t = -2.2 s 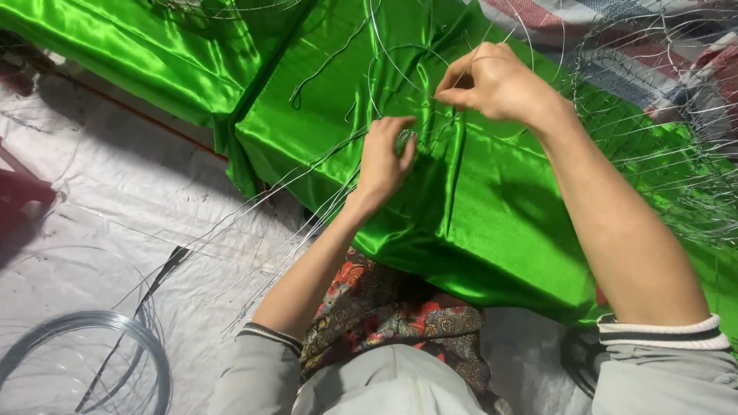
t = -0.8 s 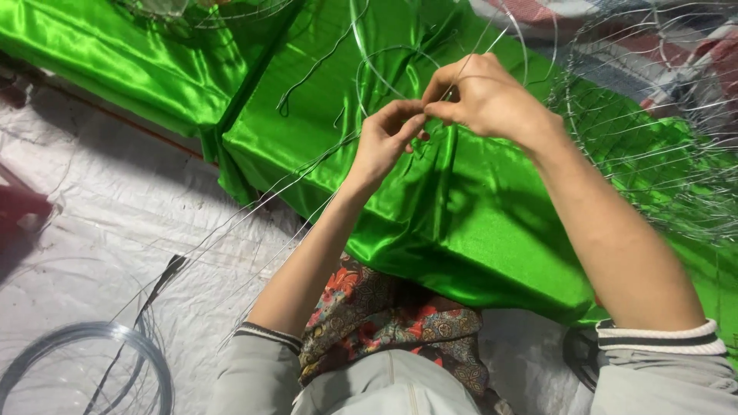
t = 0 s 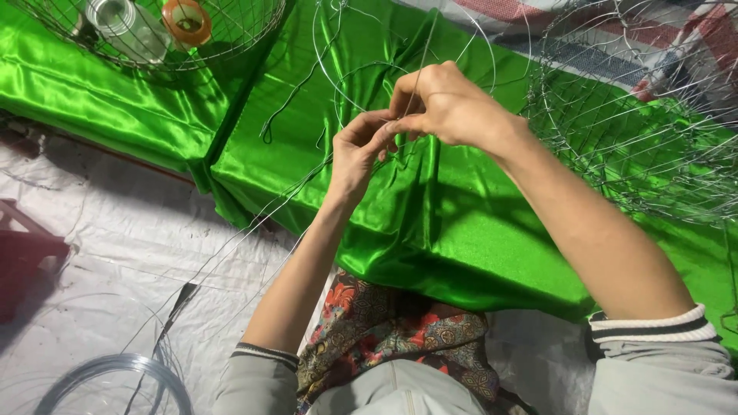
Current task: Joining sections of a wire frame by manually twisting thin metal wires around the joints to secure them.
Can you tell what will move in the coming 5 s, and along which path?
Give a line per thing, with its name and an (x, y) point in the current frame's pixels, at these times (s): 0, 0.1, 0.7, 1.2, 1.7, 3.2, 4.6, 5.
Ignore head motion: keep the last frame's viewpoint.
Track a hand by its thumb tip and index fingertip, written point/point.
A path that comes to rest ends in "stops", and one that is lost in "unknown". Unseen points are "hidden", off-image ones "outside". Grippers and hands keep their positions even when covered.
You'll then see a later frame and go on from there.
right hand: (391, 135)/(393, 124) (388, 136)/(393, 121) (396, 130)/(394, 124) (413, 114)/(409, 97) (386, 104)/(402, 128) outside (417, 106)/(415, 121) (441, 36)/outside

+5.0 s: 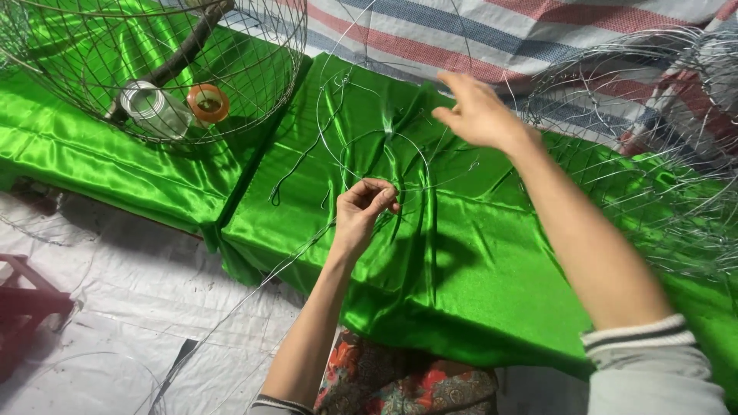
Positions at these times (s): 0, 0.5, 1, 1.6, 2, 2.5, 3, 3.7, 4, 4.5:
left hand: (393, 194)/(392, 189) (400, 192)/(398, 188) (398, 195)/(396, 192) (387, 187)/(385, 185) (397, 187)/(395, 183) (401, 190)/(398, 185) (403, 192)/(401, 188) (405, 188)/(402, 184) (404, 190)/(403, 185) (412, 187)/(410, 182)
right hand: (435, 115)/(437, 77) (444, 198)/(444, 170) (384, 118)/(390, 79) (401, 130)/(399, 140) (411, 151)/(405, 158) (415, 140)/(403, 147) (420, 131)/(409, 136) (423, 167)/(411, 168) (432, 173)/(415, 165) (427, 203)/(413, 191)

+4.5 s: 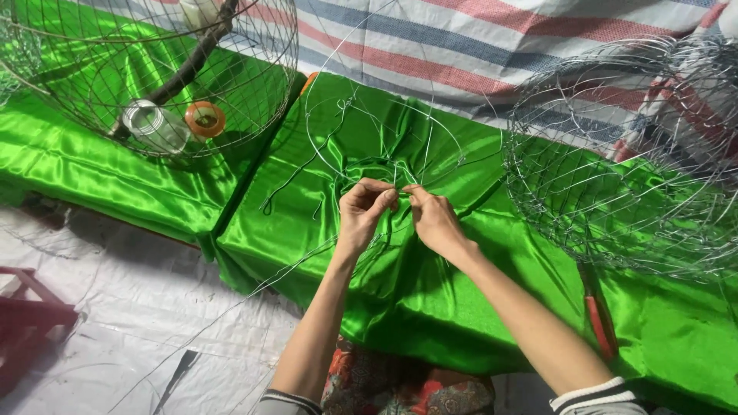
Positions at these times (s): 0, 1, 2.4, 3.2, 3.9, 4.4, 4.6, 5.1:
right hand: (414, 207)/(401, 196) (414, 237)/(410, 247) (383, 208)/(394, 149) (380, 206)/(386, 166) (382, 205)/(390, 171) (381, 204)/(389, 179) (379, 205)/(388, 184) (380, 205)/(383, 173)

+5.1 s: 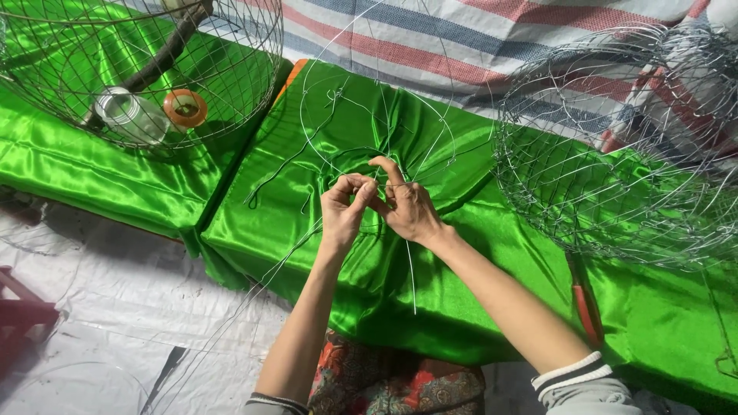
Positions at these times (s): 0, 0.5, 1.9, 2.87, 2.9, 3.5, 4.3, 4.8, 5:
left hand: (372, 183)/(373, 183) (381, 183)/(378, 184) (374, 179)/(375, 183) (366, 175)/(368, 178) (367, 174)/(369, 178) (365, 174)/(370, 175) (368, 169)/(375, 177) stops
right hand: (368, 199)/(371, 166) (370, 199)/(373, 185) (372, 195)/(375, 214) (390, 204)/(386, 200) (390, 205)/(387, 195) (369, 202)/(359, 179) (370, 185)/(367, 185) (371, 167)/(369, 174) (371, 171)/(366, 173)

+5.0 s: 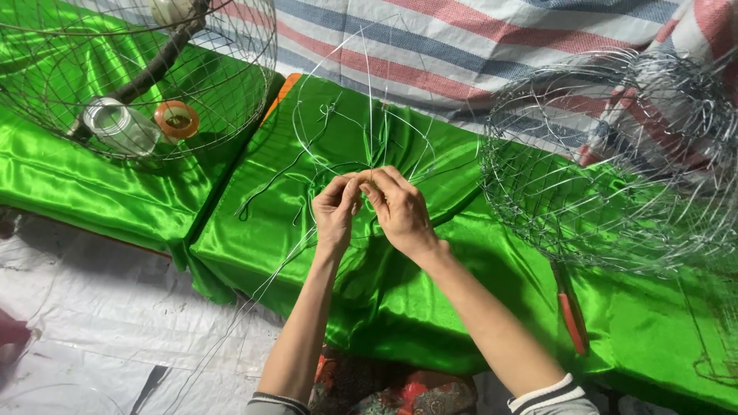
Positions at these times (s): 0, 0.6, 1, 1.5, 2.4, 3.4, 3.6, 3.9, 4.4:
left hand: (355, 179)/(361, 187) (345, 180)/(358, 184) (346, 177)/(362, 181) (347, 177)/(362, 181) (349, 176)/(363, 180) (350, 176)/(364, 183) (350, 175)/(366, 180) (347, 177)/(363, 185) (357, 126)/(346, 109)
right hand: (364, 185)/(359, 186) (354, 193)/(351, 190) (354, 191)/(348, 189) (348, 178)/(344, 178) (352, 169)/(349, 167) (353, 163)/(347, 169) (352, 167)/(347, 169) (356, 178)/(352, 174) (359, 174)/(355, 175)

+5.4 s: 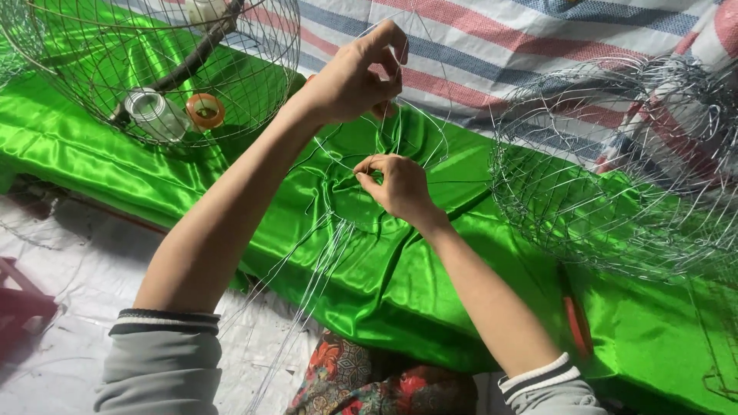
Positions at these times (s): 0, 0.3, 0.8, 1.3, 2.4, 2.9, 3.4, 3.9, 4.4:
round wire frame with hoops: (378, 136) (381, 133) (382, 114) (377, 123) (385, 126) (384, 131) (381, 141) stops
left hand: (401, 86)/(398, 62) (384, 91)/(387, 65) (372, 107)/(380, 76) (366, 97)/(375, 62) (364, 139)/(390, 148) (345, 149)/(349, 147) (346, 165)/(358, 150) (337, 175)/(347, 156) (363, 176)/(371, 150)
right hand: (358, 174)/(356, 176) (354, 185)/(358, 175) (418, 98)/(411, 77) (399, 12)/(398, 6) (404, 30)/(405, 25) (413, 18)/(411, 12) (394, 21)/(400, 3) (395, 40)/(391, 25) (383, 67)/(378, 57)

